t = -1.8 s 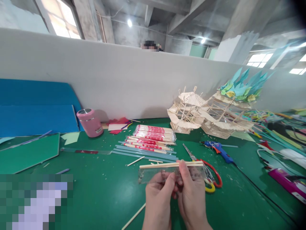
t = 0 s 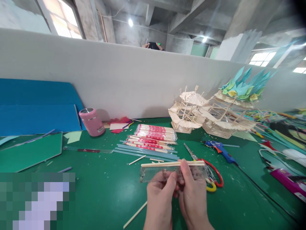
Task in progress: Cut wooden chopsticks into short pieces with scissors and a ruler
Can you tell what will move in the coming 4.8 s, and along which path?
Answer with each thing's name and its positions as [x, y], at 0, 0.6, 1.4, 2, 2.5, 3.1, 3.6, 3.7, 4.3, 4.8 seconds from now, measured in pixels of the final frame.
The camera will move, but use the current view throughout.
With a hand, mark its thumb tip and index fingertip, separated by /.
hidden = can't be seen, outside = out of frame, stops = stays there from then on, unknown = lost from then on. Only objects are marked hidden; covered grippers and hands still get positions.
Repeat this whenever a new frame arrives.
clear plastic ruler: [174, 173] [174, 173] [176, 173] [172, 185] [166, 189] [167, 191] [168, 191] [168, 191] [172, 185] [177, 181]
wooden chopstick: [173, 163] [173, 162] [174, 163] [168, 172] [164, 175] [164, 176] [165, 178] [165, 177] [169, 173] [175, 170]
wooden chopstick: [173, 165] [173, 165] [174, 165] [168, 175] [164, 178] [164, 179] [166, 180] [166, 180] [170, 175] [175, 172]
left hand: [177, 173]/[179, 181] [177, 172]/[178, 180] [181, 187]/[185, 189] [174, 175]/[168, 192] [172, 178]/[166, 194] [170, 180]/[166, 197] [170, 183]/[171, 194] [171, 183]/[171, 194] [171, 178]/[170, 190] [170, 180]/[170, 188]
right hand: [183, 162]/[183, 172] [184, 161]/[183, 169] [183, 161]/[183, 166] [178, 168]/[177, 171] [176, 170]/[172, 169] [175, 171]/[172, 168] [176, 171]/[173, 170] [176, 170]/[173, 169] [180, 167]/[178, 168] [187, 166]/[183, 166]

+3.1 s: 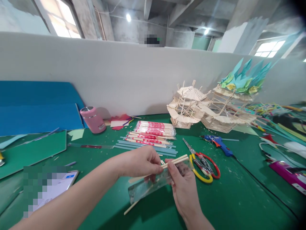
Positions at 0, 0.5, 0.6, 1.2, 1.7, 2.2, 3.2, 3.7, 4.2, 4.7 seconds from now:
clear plastic ruler: [162, 181] [162, 181] [162, 181] [166, 176] [171, 172] [170, 172] [169, 173] stops
wooden chopstick: [158, 167] [160, 169] [159, 169] [164, 164] [169, 162] [168, 161] [168, 162] stops
wooden chopstick: [159, 170] [160, 171] [159, 171] [163, 167] [169, 163] [168, 163] [168, 164] stops
left hand: [163, 171]/[158, 185] [164, 173]/[164, 184] [164, 173]/[164, 183] [165, 169]/[163, 180] [163, 171]/[164, 178] [170, 165]/[166, 176] [169, 167]/[164, 176] [163, 173]/[162, 181] [167, 166]/[164, 177] [167, 165]/[164, 176]
right hand: [170, 163]/[167, 161] [170, 163]/[168, 162] [170, 162]/[168, 161] [174, 160]/[172, 160] [180, 158]/[177, 159] [178, 159]/[176, 160] [179, 159]/[176, 159] [179, 159]/[176, 158] [174, 160]/[175, 159] [175, 159]/[174, 160]

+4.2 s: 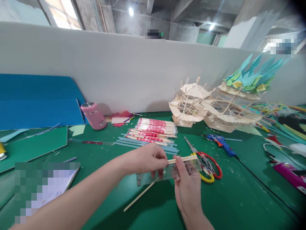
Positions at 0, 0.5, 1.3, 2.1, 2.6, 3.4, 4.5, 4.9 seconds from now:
clear plastic ruler: [169, 172] [169, 172] [171, 189] [192, 184] [180, 152] [184, 144] [191, 155] [189, 161]
wooden chopstick: [167, 161] [167, 162] [154, 164] [161, 164] [165, 168] [158, 163] [157, 165] [156, 167]
wooden chopstick: [168, 164] [168, 164] [167, 182] [171, 187] stops
left hand: [168, 165]/[166, 176] [169, 164]/[165, 175] [159, 165]/[159, 174] [164, 159]/[168, 167] [169, 164]/[174, 173] [162, 158]/[167, 166] [161, 165]/[165, 175] [160, 167]/[161, 180]
right hand: [176, 158]/[177, 158] [177, 157]/[176, 159] [173, 164]/[172, 174] [185, 152]/[183, 164] [187, 132]/[181, 139] [178, 149]/[173, 150] [183, 160]/[175, 163] [180, 168]/[176, 181]

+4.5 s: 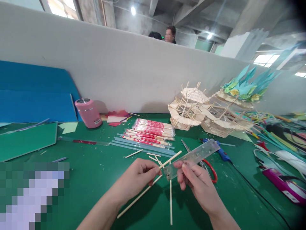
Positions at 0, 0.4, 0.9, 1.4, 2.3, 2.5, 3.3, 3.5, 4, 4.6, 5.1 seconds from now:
clear plastic ruler: [192, 159] [190, 166] [188, 166] [189, 166] [189, 166] [189, 166] [189, 167] [189, 166] [187, 169] [184, 169] [185, 169]
wooden chopstick: [157, 169] [156, 171] [156, 172] [155, 173] [155, 172] [155, 172] [153, 172] [153, 173] [152, 173] [152, 172] [152, 169]
left hand: [162, 169]/[164, 180] [160, 171]/[161, 185] [160, 172]/[158, 186] [161, 172]/[158, 186] [161, 171]/[162, 183] [161, 172]/[163, 183] [159, 171]/[160, 185] [159, 172]/[161, 185] [157, 171]/[160, 183] [158, 171]/[158, 183] [157, 167]/[157, 179]
right hand: [184, 165]/[175, 167] [180, 173]/[176, 186] [179, 173]/[175, 186] [180, 174]/[174, 185] [180, 173]/[174, 184] [179, 174]/[171, 177] [178, 173]/[171, 177] [178, 174]/[170, 177] [177, 175]/[169, 175] [177, 173]/[168, 173] [177, 172]/[168, 173]

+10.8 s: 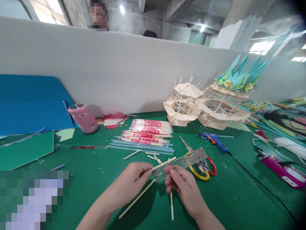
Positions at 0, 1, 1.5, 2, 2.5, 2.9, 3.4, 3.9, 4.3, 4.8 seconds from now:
clear plastic ruler: [181, 165] [179, 164] [180, 164] [181, 166] [187, 165] stops
right hand: [172, 170]/[165, 172] [172, 169]/[164, 172] [172, 169]/[165, 172] [172, 171]/[165, 179] [191, 171]/[182, 165] [192, 167]/[183, 168] [188, 166]/[181, 162] [187, 164]/[182, 163] [187, 166]/[182, 161] [185, 170]/[178, 163]

